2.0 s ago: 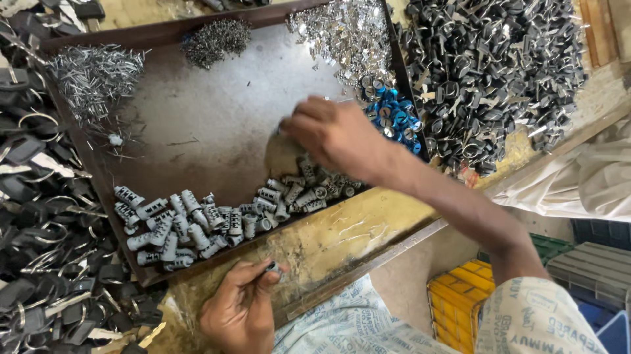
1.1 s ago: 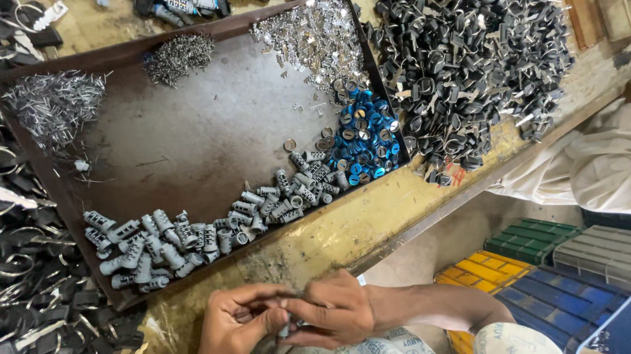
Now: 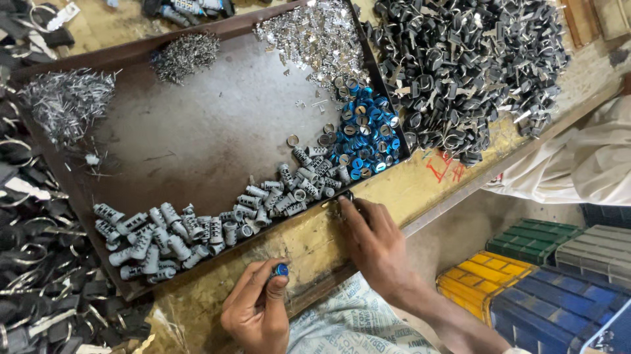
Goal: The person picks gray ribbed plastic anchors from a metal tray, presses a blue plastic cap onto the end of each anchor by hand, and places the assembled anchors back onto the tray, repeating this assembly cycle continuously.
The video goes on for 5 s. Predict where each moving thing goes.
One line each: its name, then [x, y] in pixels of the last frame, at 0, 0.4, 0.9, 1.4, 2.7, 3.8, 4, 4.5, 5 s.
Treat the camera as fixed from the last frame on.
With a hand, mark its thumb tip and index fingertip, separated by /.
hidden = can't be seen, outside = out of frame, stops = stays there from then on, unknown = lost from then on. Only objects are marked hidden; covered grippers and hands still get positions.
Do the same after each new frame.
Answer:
gray slotted cylinder: [277, 272] [282, 272] [282, 272] [282, 281] hidden [288, 252] [286, 251] [281, 247] [281, 247]
blue round cap: [281, 269] [285, 269] [286, 270] [286, 280] hidden [295, 249] [294, 247] [291, 242] [291, 242]
pair of black-headed keys on a ring: [344, 198] [353, 198] [358, 217] [307, 248] [297, 261] [305, 237] [304, 229] stops
pair of black-headed keys on a ring: [359, 209] [377, 209] [372, 200] stops
blue round cap: hidden hidden hidden hidden hidden hidden [289, 244] [277, 253] [267, 260]
left hand: [284, 269]/[279, 259] [288, 269]/[283, 259] [289, 269]/[283, 260] [286, 278]/[283, 269] [287, 266]/[287, 251] [288, 260]/[283, 253] [301, 260]/[301, 252] [280, 254]/[278, 253] [265, 261]/[270, 259]
right hand: [344, 228]/[345, 198] [388, 208]/[397, 184] [349, 227]/[362, 209] [314, 261]/[326, 258] [315, 282]/[306, 241] [312, 123]/[311, 118] [310, 253]/[298, 241] [253, 94]/[244, 84] [253, 87]/[252, 82]

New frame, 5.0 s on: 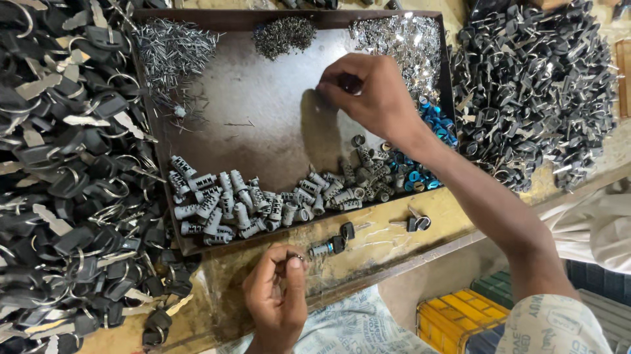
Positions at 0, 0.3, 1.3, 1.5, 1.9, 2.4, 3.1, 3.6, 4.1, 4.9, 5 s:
blue round cap: [299, 259] [300, 259] [343, 248] [343, 246] [343, 244] [340, 243] hidden hidden hidden [275, 276] [273, 273]
left hand: [297, 259]/[301, 259] [296, 260]/[301, 260] [338, 250]/[338, 251] [340, 247]/[339, 250] [340, 245]/[337, 249] [338, 244]/[335, 248] [296, 251]/[298, 255] [289, 253]/[287, 253] [276, 256]/[280, 253] [269, 276]/[282, 270] [270, 275]/[281, 266]
right hand: [325, 87]/[325, 81] [335, 75]/[333, 78] [359, 244]/[350, 251] [359, 240]/[350, 248] [356, 238]/[349, 247] [352, 238]/[346, 242] [284, 127]/[269, 116] [264, 129]/[250, 115] [280, 200]/[281, 183] [308, 277]/[320, 268] [312, 275]/[310, 264]

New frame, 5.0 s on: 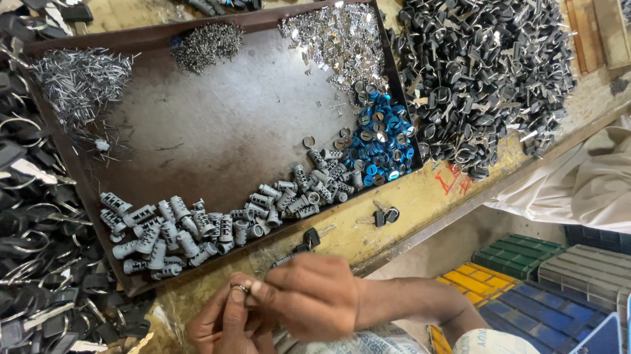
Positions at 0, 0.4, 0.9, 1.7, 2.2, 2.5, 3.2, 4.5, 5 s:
blue round cap: [243, 289] [260, 286] [264, 279] [272, 266] [267, 267] [270, 269] [275, 275] [270, 268] [289, 314]
gray slotted cylinder: hidden hidden hidden [287, 268] [278, 268] [285, 276] [281, 277] [270, 274] [284, 294]
left hand: [240, 291]/[249, 280] [253, 289]/[261, 279] [261, 279]/[263, 277] [265, 271]/[275, 280] [266, 270]/[259, 275] [271, 279]/[272, 284] [274, 282]/[269, 276] [266, 275]/[264, 267] [288, 323]/[282, 300]
right hand: [266, 289]/[256, 281] [286, 278]/[260, 268] [267, 143]/[263, 126] [291, 276]/[279, 251] [289, 280]/[272, 255] [291, 284]/[275, 261] [288, 293]/[289, 264] [296, 222]/[282, 212] [308, 343]/[299, 304]

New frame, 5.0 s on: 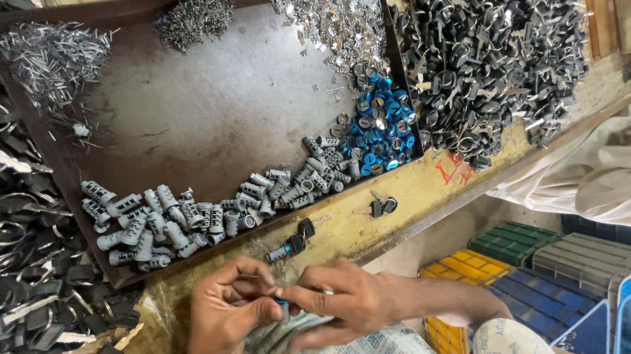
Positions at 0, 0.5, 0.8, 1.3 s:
gray slotted cylinder: [277, 254] [277, 254] [277, 254] [280, 226]
blue round cap: [287, 249] [287, 249] [287, 249] [285, 230]
blue round cap: [281, 302] [295, 301] [275, 280] [279, 285]
gray slotted cylinder: [276, 283] [291, 304] [268, 283] [274, 287]
left hand: [281, 310]/[275, 287] [304, 303]/[300, 290] [280, 279]/[270, 268] [278, 286]/[276, 271]
right hand: [299, 331]/[291, 293] [317, 297]/[306, 292] [339, 248]/[305, 214] [317, 260]/[306, 245]

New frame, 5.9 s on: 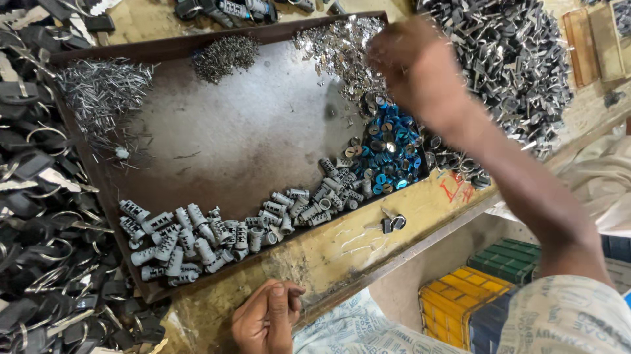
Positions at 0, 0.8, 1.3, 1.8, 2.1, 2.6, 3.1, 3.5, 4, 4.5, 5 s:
left hand: [278, 284]/[298, 290] [280, 285]/[300, 293] [279, 285]/[299, 291] [279, 286]/[299, 293] [278, 288]/[296, 292] [278, 286]/[296, 293] [301, 293]/[298, 270] [282, 281]/[287, 281] [288, 275]/[284, 275] [282, 282]/[286, 280] [289, 283]/[285, 280]
right hand: [384, 66]/[373, 49] [397, 16]/outside unknown

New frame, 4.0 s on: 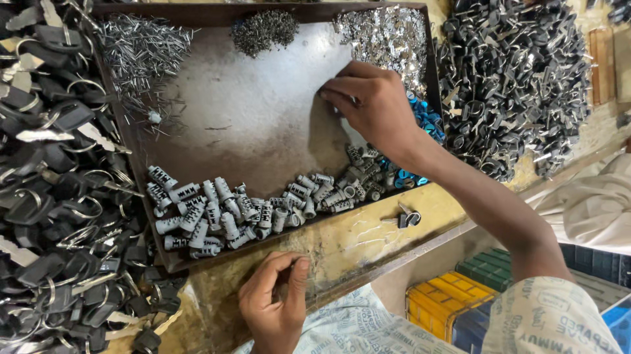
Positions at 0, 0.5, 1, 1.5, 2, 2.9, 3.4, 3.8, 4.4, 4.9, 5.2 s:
blue round cap: [305, 267] [307, 265] [314, 265] [300, 272] [299, 280] [294, 266] [291, 259] [318, 268] [308, 257] [302, 260] [299, 262]
left hand: [303, 259]/[299, 259] [295, 265]/[300, 264] [304, 267]/[301, 263] [293, 271]/[289, 270] [292, 270]/[291, 272] [285, 265]/[284, 261] [285, 264]/[296, 260] [308, 268]/[318, 266] [306, 266]/[307, 257] [306, 268]/[312, 269] [297, 265]/[309, 266]
right hand: [329, 93]/[325, 86] [329, 248]/[330, 241] [322, 262]/[328, 257] [311, 266]/[317, 259] [305, 272]/[309, 255] [300, 136]/[281, 130] [301, 253]/[305, 237] [323, 264]/[337, 259] [332, 270]/[324, 250] [349, 155]/[346, 136] [321, 147]/[314, 137]

